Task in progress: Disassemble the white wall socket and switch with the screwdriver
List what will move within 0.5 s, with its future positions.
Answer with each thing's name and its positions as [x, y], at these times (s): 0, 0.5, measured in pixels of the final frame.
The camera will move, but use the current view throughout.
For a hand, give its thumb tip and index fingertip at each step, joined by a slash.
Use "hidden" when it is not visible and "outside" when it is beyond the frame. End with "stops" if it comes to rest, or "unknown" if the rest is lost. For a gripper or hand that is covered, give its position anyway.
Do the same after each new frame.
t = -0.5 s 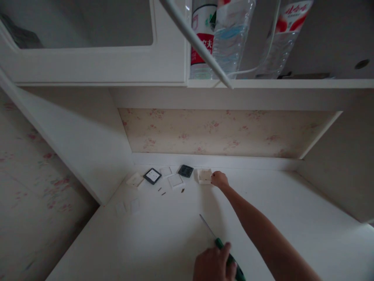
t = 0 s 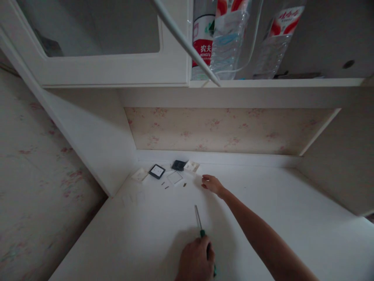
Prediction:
green-handled screwdriver: [203, 236] [132, 240]
left hand: [209, 248]/[211, 249] [128, 257]/[135, 245]
right hand: [201, 177]/[201, 177] [233, 247]/[228, 244]

